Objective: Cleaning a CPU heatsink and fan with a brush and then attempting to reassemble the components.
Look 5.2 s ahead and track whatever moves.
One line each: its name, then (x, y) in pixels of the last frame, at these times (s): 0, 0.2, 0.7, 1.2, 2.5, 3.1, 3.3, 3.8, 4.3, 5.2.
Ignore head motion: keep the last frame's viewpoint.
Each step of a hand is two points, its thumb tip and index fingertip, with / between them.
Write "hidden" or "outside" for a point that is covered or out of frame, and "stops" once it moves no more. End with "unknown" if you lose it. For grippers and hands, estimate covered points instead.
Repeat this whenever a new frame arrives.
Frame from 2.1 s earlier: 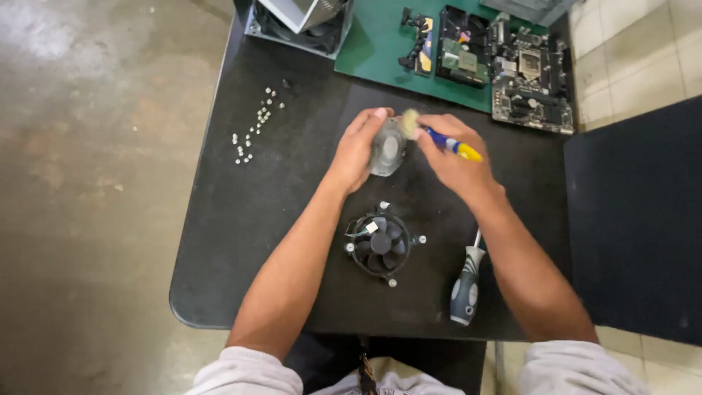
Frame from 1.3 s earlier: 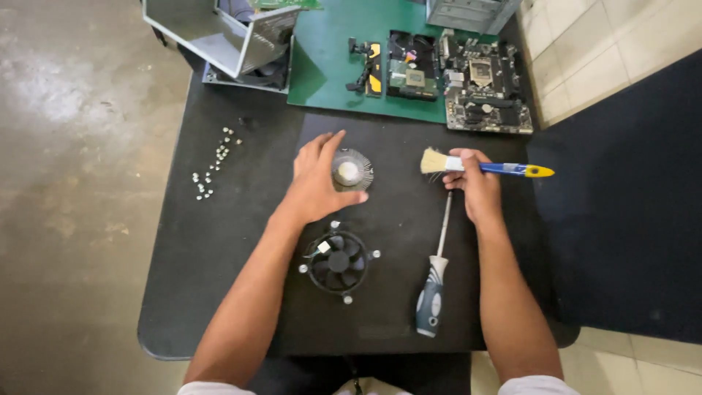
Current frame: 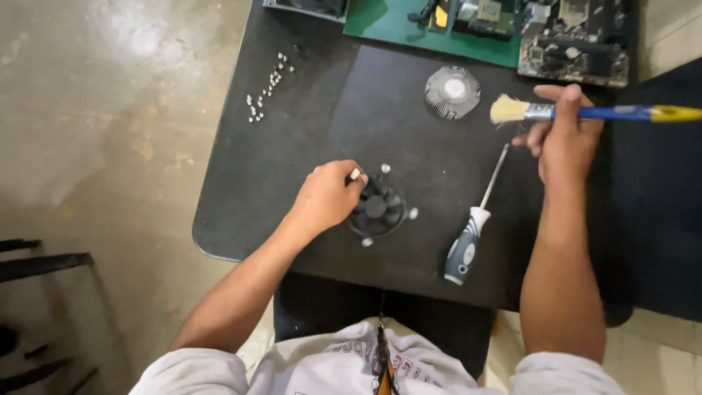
black CPU cooling fan: (375, 205) (384, 191) (384, 145) (374, 109) (391, 120) (390, 119) (392, 123) (394, 123) stops
paintbrush with blue and yellow handle: (592, 113) (499, 157) (433, 140) (475, 79) (450, 108) (429, 127) (436, 120) (455, 108) stops
left hand: (362, 180)/(362, 180) (356, 151)/(362, 154) (372, 95)/(376, 99) (350, 65)/(389, 59) (369, 76)/(405, 79) (370, 83)/(402, 83) (371, 82)/(403, 82) (376, 84)/(406, 81) (382, 87)/(411, 86) (387, 85)/(413, 87)
right hand: (579, 88)/(542, 88) (462, 154)/(452, 139) (410, 135)/(415, 117) (464, 47)/(438, 45) (415, 92)/(412, 90) (391, 136)/(389, 139) (401, 111)/(397, 104) (428, 109)/(426, 107) (424, 112)/(416, 108) (426, 97)/(425, 86)

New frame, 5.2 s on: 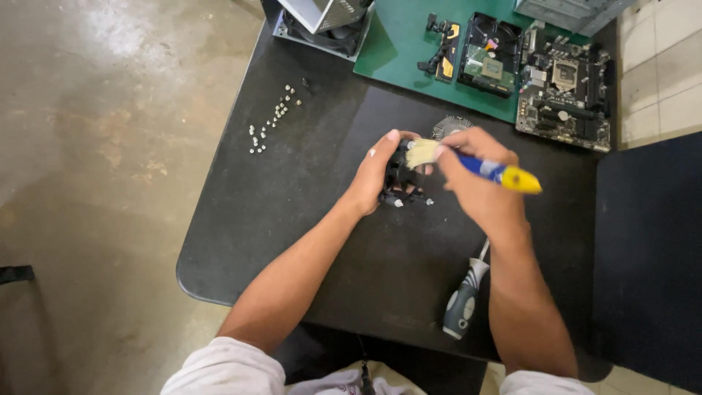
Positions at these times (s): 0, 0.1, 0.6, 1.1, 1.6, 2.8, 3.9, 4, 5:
black CPU cooling fan: (405, 173) (406, 177) (401, 171) (400, 172) (401, 175) (398, 163) (395, 161) (394, 162) (401, 171)
paintbrush with blue and yellow handle: (472, 166) (464, 179) (474, 170) (456, 178) (455, 174) (454, 167) (462, 164) (454, 171) (448, 177)
left hand: (397, 132)/(421, 135) (394, 135)/(416, 136) (385, 127)/(414, 132) (387, 133)/(415, 137) (389, 134)/(415, 137) (370, 122)/(404, 125) (366, 122)/(398, 125) (366, 122)/(399, 124) (380, 131)/(408, 136)
right hand: (441, 152)/(440, 142) (419, 176)/(416, 166) (437, 154)/(436, 146) (410, 179)/(405, 179) (413, 166)/(409, 172) (425, 151)/(427, 170) (429, 154)/(425, 159) (421, 164)/(416, 169) (419, 181)/(417, 164)

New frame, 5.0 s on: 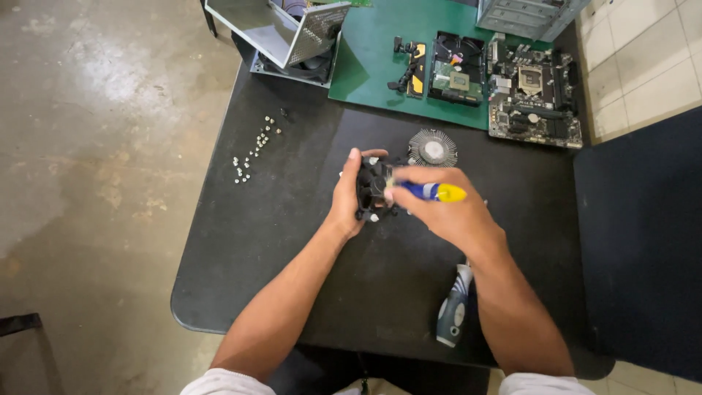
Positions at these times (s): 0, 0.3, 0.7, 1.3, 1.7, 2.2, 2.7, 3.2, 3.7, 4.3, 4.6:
paintbrush with blue and yellow handle: (419, 190) (419, 192) (421, 193) (430, 192) (430, 215) (430, 181) (441, 179) (421, 199) (423, 196) (428, 196) (431, 195)
right hand: (392, 196)/(389, 180) (398, 196)/(394, 182) (390, 188)/(385, 172) (390, 186)/(383, 170) (393, 225)/(380, 215) (400, 180)/(391, 164) (406, 177)/(390, 174) (386, 201)/(374, 204) (389, 202)/(382, 204) (390, 195)/(379, 195) (392, 192)/(379, 188)

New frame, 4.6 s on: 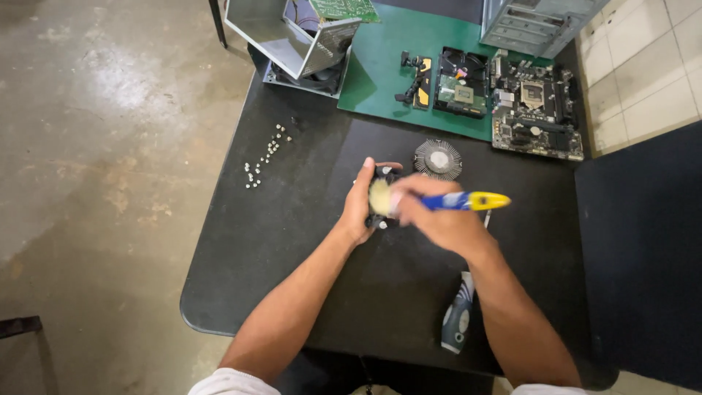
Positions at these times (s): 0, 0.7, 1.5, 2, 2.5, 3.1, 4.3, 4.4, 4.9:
black CPU cooling fan: (389, 194) (393, 198) (388, 199) (394, 199) (389, 196) (397, 213) (383, 195) (379, 191) (370, 182)
paintbrush with blue and yellow handle: (438, 202) (431, 214) (430, 214) (443, 199) (494, 175) (424, 190) (418, 198) (430, 203) (398, 267)
left hand: (370, 160)/(399, 164) (371, 157)/(406, 163) (366, 160)/(400, 165) (370, 160)/(402, 163) (367, 153)/(406, 160) (391, 163)/(421, 187) (357, 158)/(388, 157) (350, 154)/(384, 153) (335, 143)/(380, 140)
right hand: (400, 198)/(387, 194) (400, 223)/(389, 224) (394, 227)/(385, 219) (414, 206)/(408, 203) (452, 155)/(444, 170) (415, 198)/(415, 184) (401, 201)/(401, 191) (409, 209)/(408, 207) (382, 267)/(367, 263)

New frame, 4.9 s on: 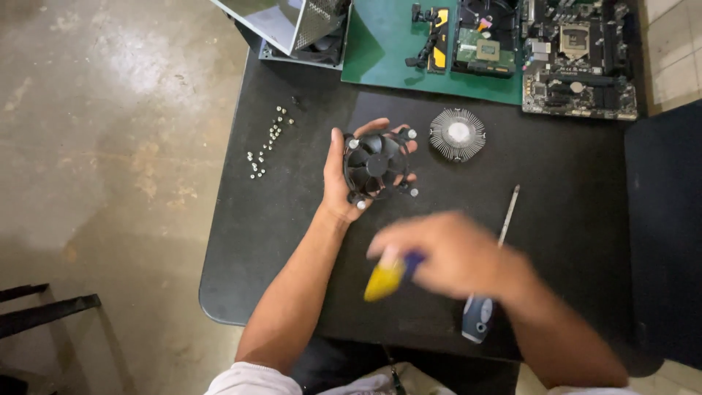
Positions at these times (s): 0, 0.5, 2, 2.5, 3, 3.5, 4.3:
black CPU cooling fan: (377, 166) (388, 176) (394, 150) (398, 153) (393, 149) (418, 183) (441, 245)
paintbrush with blue and yellow handle: (408, 263) (433, 170) (524, 186) (515, 167) (506, 166) (518, 163) (504, 158)
left hand: (335, 125)/(386, 117) (348, 128)/(403, 126) (377, 159)/(371, 143) (381, 164)/(366, 156) (376, 161)/(362, 153) (396, 174)/(395, 163) (428, 222)/(442, 215)
right hand: (390, 264)/(374, 259) (408, 177)/(420, 182) (468, 180)/(464, 165) (469, 141)/(453, 140) (455, 149)/(446, 152) (483, 131)/(474, 120) (458, 152)/(461, 132)

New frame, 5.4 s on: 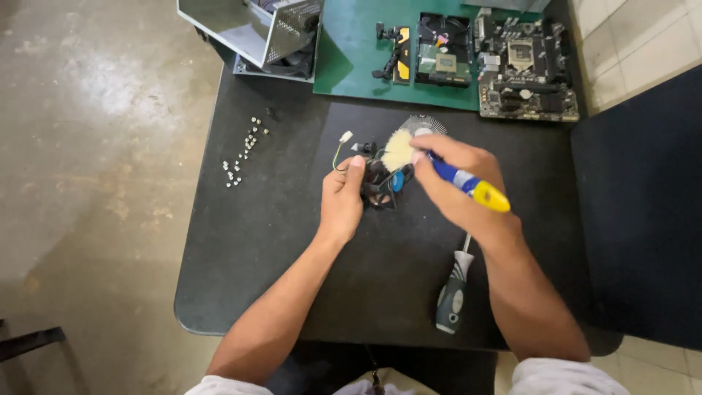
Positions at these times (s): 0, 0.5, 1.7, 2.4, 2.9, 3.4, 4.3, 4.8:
black CPU cooling fan: (386, 180) (373, 175) (368, 168) (355, 167) (361, 172) (369, 173) (357, 163) (368, 171)
paintbrush with blue and yellow handle: (445, 171) (442, 188) (470, 158) (472, 169) (469, 162) (458, 172) (471, 166) (461, 183)
left hand: (354, 157)/(373, 166) (345, 151)/(358, 160) (343, 150)/(359, 154) (315, 145)/(353, 160) (324, 148)/(354, 154) (344, 150)/(360, 159) (321, 146)/(364, 164) (336, 152)/(346, 164)
right hand: (420, 159)/(410, 147) (397, 177)/(382, 174) (445, 129)/(441, 98) (422, 156)/(405, 160) (418, 160)/(400, 168) (404, 175)/(397, 187) (424, 143)/(405, 148) (402, 185)/(391, 172)

